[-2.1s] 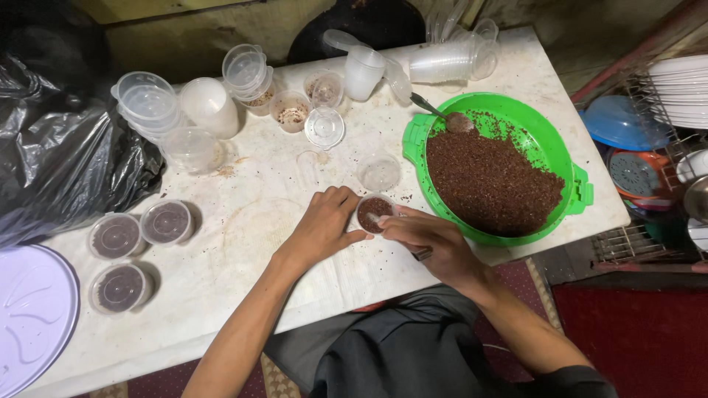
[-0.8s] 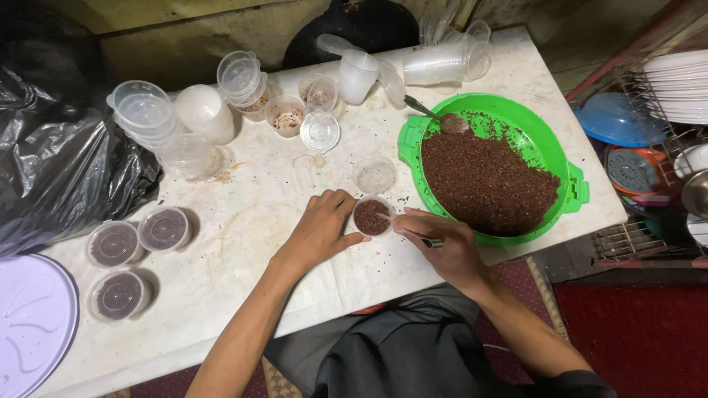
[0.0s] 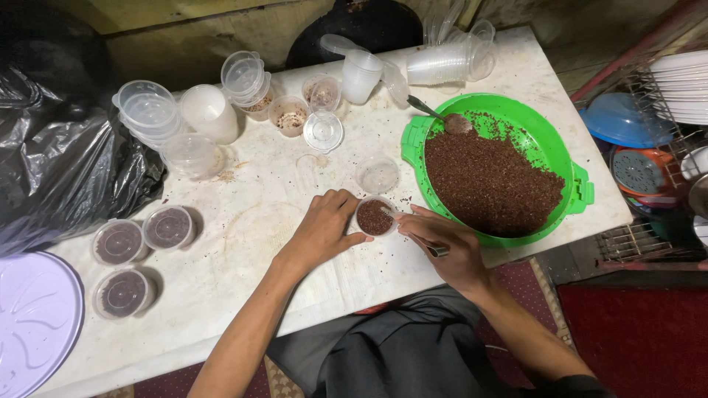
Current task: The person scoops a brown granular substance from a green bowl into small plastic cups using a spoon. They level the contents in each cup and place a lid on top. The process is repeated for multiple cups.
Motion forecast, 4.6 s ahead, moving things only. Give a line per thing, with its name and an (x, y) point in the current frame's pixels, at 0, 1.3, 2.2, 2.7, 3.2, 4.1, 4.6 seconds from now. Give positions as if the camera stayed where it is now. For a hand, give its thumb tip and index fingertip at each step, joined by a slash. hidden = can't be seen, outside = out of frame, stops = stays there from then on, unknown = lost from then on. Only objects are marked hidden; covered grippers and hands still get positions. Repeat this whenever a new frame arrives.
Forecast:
metal tweezers: (415, 231) (399, 244) (418, 230) (416, 227) (417, 225) (410, 224) (416, 221)
right hand: (403, 230)/(398, 232) (398, 246)/(381, 244) (413, 234)/(403, 232) (408, 226)/(402, 224) (411, 223)/(403, 220) (395, 225)/(387, 223) (408, 223)/(400, 222)

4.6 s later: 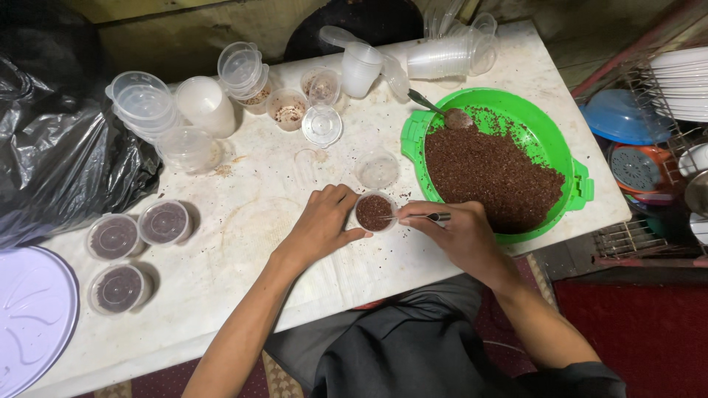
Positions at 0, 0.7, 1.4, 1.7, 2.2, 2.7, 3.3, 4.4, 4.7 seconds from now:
metal tweezers: (416, 217) (414, 206) (400, 216) (402, 220) (395, 221) (421, 216) (544, 179) (542, 172) (543, 166)
right hand: (408, 218)/(400, 218) (404, 209)/(396, 205) (392, 215)/(383, 211) (394, 220)/(386, 216) (384, 221)/(377, 218) (409, 217)/(406, 208) (529, 180)/(531, 176) (529, 169)/(528, 174) (529, 163)/(532, 162)

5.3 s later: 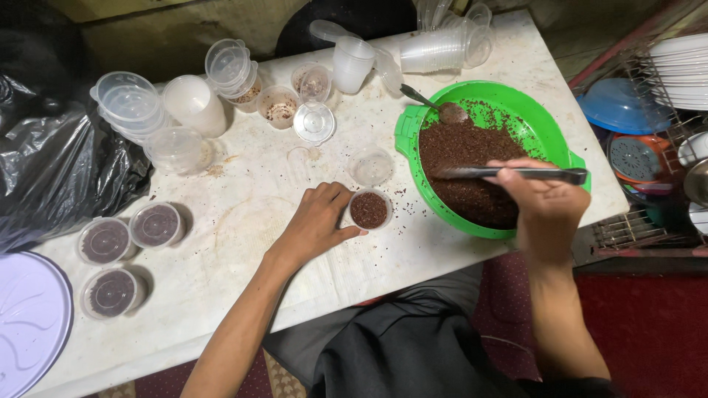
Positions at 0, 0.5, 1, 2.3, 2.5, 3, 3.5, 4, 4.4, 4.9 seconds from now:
metal tweezers: (511, 174) (411, 212) (413, 208) (413, 213) (413, 210) (412, 210) (411, 219) (418, 215) (407, 214) (406, 209)
right hand: (501, 171)/(504, 169) (401, 217)/(395, 206) (402, 209)/(396, 202) (401, 214)/(393, 213) (402, 211)/(394, 208) (404, 210)/(393, 209) (400, 219)/(395, 216) (403, 215)/(402, 214) (393, 216)/(392, 213) (393, 211)/(392, 207)

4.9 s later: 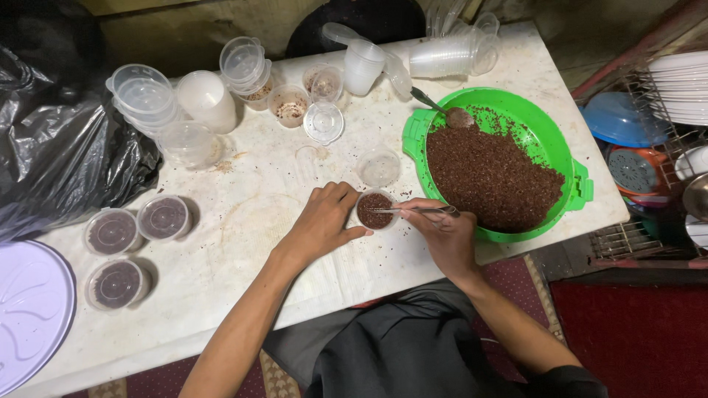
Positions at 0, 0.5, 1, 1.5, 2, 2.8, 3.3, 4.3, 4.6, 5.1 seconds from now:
metal tweezers: (414, 210) (422, 217) (434, 214) (438, 214) (441, 214) (426, 221) (413, 229) (424, 220) (422, 227) (422, 230)
right hand: (401, 212)/(401, 208) (411, 219)/(411, 216) (416, 215)/(417, 210) (425, 217)/(427, 209) (425, 215)/(426, 211) (412, 218)/(411, 217) (403, 227)/(396, 218) (412, 216)/(409, 214) (415, 223)/(409, 215) (412, 225)/(406, 219)

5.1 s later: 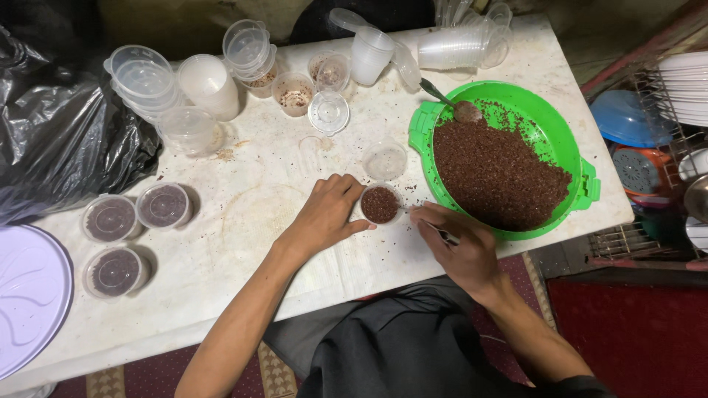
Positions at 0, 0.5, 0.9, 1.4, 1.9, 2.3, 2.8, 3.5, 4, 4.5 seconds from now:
metal tweezers: (428, 224) (419, 216) (420, 203) (414, 202) (420, 191) (422, 197) (416, 194) (417, 197) (407, 201) (425, 188)
right hand: (418, 220)/(412, 213) (409, 216)/(397, 209) (408, 203)/(405, 200) (408, 200)/(405, 197) (408, 197)/(406, 195) (415, 195)/(412, 196) (403, 192)/(400, 192) (404, 194)/(401, 195) (397, 197)/(394, 198) (406, 196)/(404, 197)

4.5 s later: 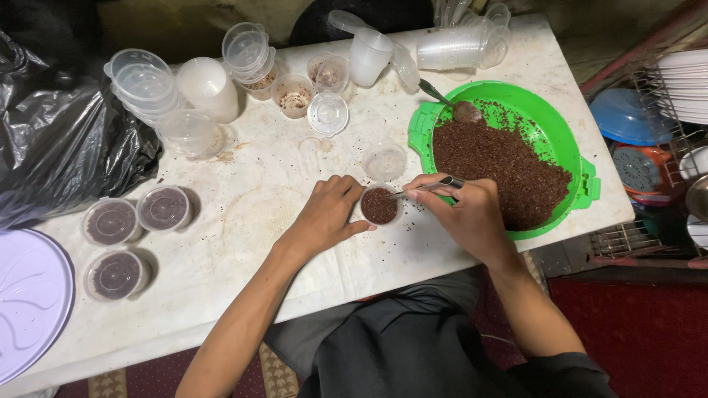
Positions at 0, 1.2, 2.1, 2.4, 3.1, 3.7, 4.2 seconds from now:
metal tweezers: (425, 188) (415, 189) (423, 192) (418, 194) (420, 206) (418, 193) (410, 206)
right hand: (406, 197)/(404, 197) (404, 194)/(399, 191) (410, 193)/(404, 190) (406, 194)/(398, 192) (409, 207)/(403, 208) (403, 195)/(398, 195) (397, 205)/(389, 204)

